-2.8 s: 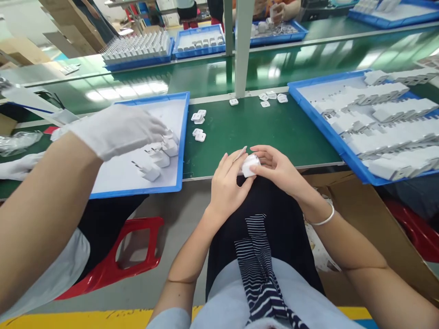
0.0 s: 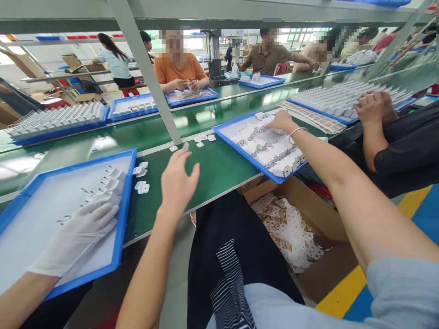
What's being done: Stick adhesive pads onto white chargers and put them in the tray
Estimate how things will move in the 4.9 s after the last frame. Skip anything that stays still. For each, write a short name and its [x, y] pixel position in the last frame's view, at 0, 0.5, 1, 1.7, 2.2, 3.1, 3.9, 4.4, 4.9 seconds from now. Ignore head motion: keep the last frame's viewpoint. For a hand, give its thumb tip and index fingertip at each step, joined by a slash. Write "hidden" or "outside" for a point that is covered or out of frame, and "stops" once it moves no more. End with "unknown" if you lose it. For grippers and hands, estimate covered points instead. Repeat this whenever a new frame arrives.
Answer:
white charger: hidden [212, 181] [211, 188] [181, 208] [192, 226] [195, 234] [201, 243] stops
white charger: hidden hidden [223, 254] [231, 222] [205, 212] [208, 219] [211, 225] stops
left hand: [196, 164]/[192, 153] [214, 182]/[214, 164] [204, 194]/[207, 183] [192, 216]/[187, 203] [211, 221]/[203, 207] [217, 228]/[207, 212] [208, 237]/[204, 219] [203, 238]/[201, 221] [202, 239]/[201, 222]
right hand: [265, 130]/[276, 120] [210, 191]/[214, 179] [201, 198]/[205, 181] [230, 235]/[228, 218] [209, 220]/[208, 201] [221, 209]/[214, 205] [215, 229]/[224, 238] stops

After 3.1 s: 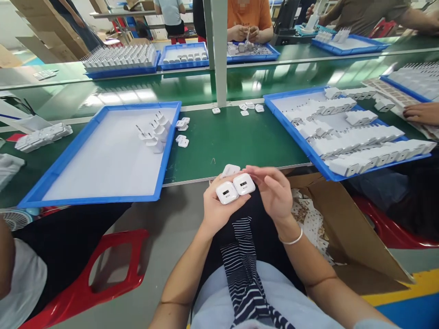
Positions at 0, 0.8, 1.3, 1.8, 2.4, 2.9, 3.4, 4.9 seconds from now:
white charger: [226, 193] [233, 203] [232, 205] [233, 205] [234, 207] [230, 204] [230, 202] [224, 205]
white charger: [244, 185] [246, 191] [246, 192] [245, 191] [246, 193] [243, 193] [245, 193] [246, 207]
white square adhesive pad: hidden [249, 194] [249, 195] [248, 194] [249, 196] [246, 194] [247, 193] [246, 206]
left hand: [250, 195]/[242, 177] [238, 200]/[242, 182] [235, 199]/[240, 183] [233, 200]/[240, 184] [234, 201]/[242, 185] [240, 203]/[242, 188] [248, 205]/[244, 189] [247, 229]/[247, 200]
right hand: [260, 178]/[254, 172] [253, 195]/[258, 207] [253, 195]/[258, 206] [251, 196]/[257, 206] [249, 195]/[262, 208] [243, 197]/[258, 205] [243, 193]/[261, 205] [242, 193]/[240, 192]

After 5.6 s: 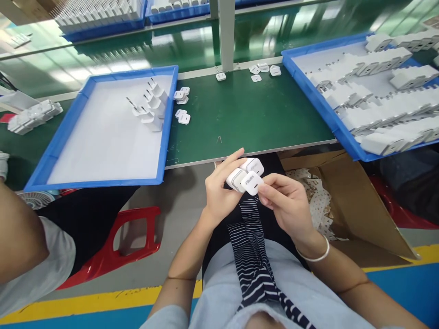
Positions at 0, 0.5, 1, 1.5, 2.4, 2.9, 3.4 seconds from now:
white charger: [237, 180] [241, 179] [242, 180] [241, 180] [240, 178] [227, 186] [228, 193]
white charger: [253, 167] [254, 166] [256, 166] [254, 166] [260, 171] [266, 168] [272, 181]
white square adhesive pad: [255, 167] [255, 166] [258, 166] [257, 167] [261, 170] [267, 167] [271, 182]
white square adhesive pad: [252, 183] [246, 182] [248, 183] [248, 182] [241, 179] [227, 188] [226, 197]
left hand: [250, 179]/[249, 162] [249, 177]/[249, 161] [252, 177]/[252, 161] [250, 176]/[253, 161] [264, 186]/[255, 158] [236, 197]/[240, 184] [218, 184]/[237, 195]
right hand: [261, 184]/[264, 195] [251, 185]/[256, 197] [251, 185]/[259, 198] [250, 182]/[263, 199] [254, 181]/[258, 159] [262, 178]/[258, 157] [270, 168]/[259, 181]

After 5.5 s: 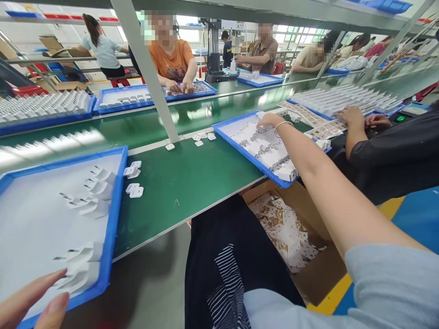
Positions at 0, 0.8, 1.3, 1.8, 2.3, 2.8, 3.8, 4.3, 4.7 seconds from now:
white charger: hidden hidden [226, 171] [191, 212] [162, 249] [153, 271] [169, 253] [176, 238] [189, 238]
white charger: hidden hidden [234, 166] [201, 196] [174, 239] [169, 256] [191, 240] [195, 220] [197, 219]
stack of white adhesive pads: [135, 190] [135, 190] [135, 190] [135, 190] [135, 190] [139, 196] [172, 218] [178, 210] [179, 216]
white square adhesive pad: hidden hidden hidden hidden hidden hidden hidden [200, 198] [209, 214]
right hand: [258, 128]/[263, 123] [266, 130]/[270, 126] [239, 177]/[232, 161] [201, 210]/[195, 194] [162, 247]/[143, 235] [143, 201]/[148, 197] [174, 227]/[187, 215] [202, 201]/[201, 203] [208, 214]/[215, 210]

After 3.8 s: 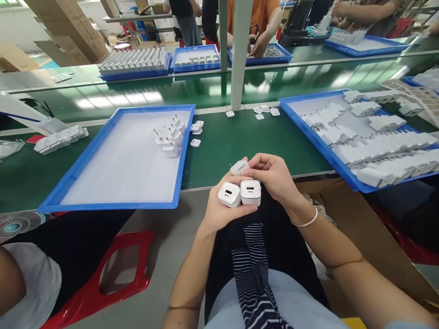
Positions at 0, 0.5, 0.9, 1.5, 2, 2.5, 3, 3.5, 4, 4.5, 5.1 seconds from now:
white charger: [229, 195] [236, 186] [246, 191] [250, 193] [252, 195] [250, 195] [237, 191] [246, 202] [245, 199] [247, 196] [246, 195]
white charger: [250, 192] [256, 178] [257, 177] [260, 178] [262, 180] [262, 182] [253, 183] [264, 200] [262, 195] [266, 194] [257, 180]
stack of white adhesive pads: [239, 167] [244, 163] [243, 169] [247, 170] [250, 172] [248, 172] [241, 171] [253, 179] [252, 179] [253, 177] [246, 174]
white square adhesive pad: hidden [266, 159] [272, 177] [266, 179] [267, 181] [265, 180] [254, 182] [264, 199] [263, 194] [267, 194] [258, 179]
white square adhesive pad: hidden hidden hidden hidden hidden hidden hidden hidden hidden [264, 175] [258, 190]
left hand: [261, 208]/[254, 182] [264, 190]/[255, 168] [257, 183]/[259, 168] [258, 185]/[262, 172] [259, 187]/[264, 174] [259, 187]/[263, 175] [260, 193]/[252, 175] [265, 210]/[265, 191] [264, 205]/[264, 187] [271, 208]/[268, 187] [260, 189]/[258, 176]
right hand: [239, 176]/[249, 171] [267, 162]/[266, 164] [273, 176]/[278, 175] [267, 180]/[276, 182] [269, 180]/[277, 181] [265, 179]/[276, 180] [262, 178]/[263, 176] [254, 175]/[255, 179] [258, 178]/[260, 178] [271, 173]/[271, 177] [264, 190]/[262, 183]

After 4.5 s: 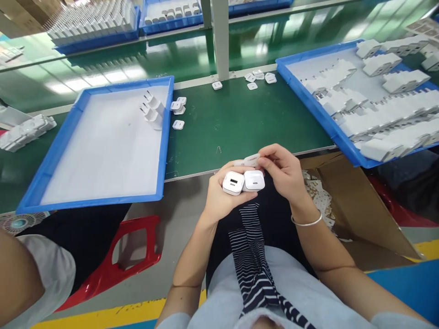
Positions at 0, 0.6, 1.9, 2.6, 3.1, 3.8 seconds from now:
white charger: [254, 181] [244, 166] [245, 170] [246, 170] [244, 169] [249, 177]
white square adhesive pad: [254, 180] [245, 164] [246, 169] [247, 169] [245, 169] [249, 177]
white square adhesive pad: [252, 160] [244, 179] [239, 185] [240, 183] [239, 185] [233, 190]
left hand: [260, 195]/[256, 173] [248, 176]/[243, 162] [245, 177]/[245, 165] [245, 177]/[247, 165] [244, 177]/[246, 165] [253, 182]/[249, 169]
right hand: [258, 157]/[259, 161] [249, 178]/[247, 170] [244, 185]/[240, 180] [246, 184]/[240, 180] [244, 185]/[240, 183] [260, 179]/[263, 165]

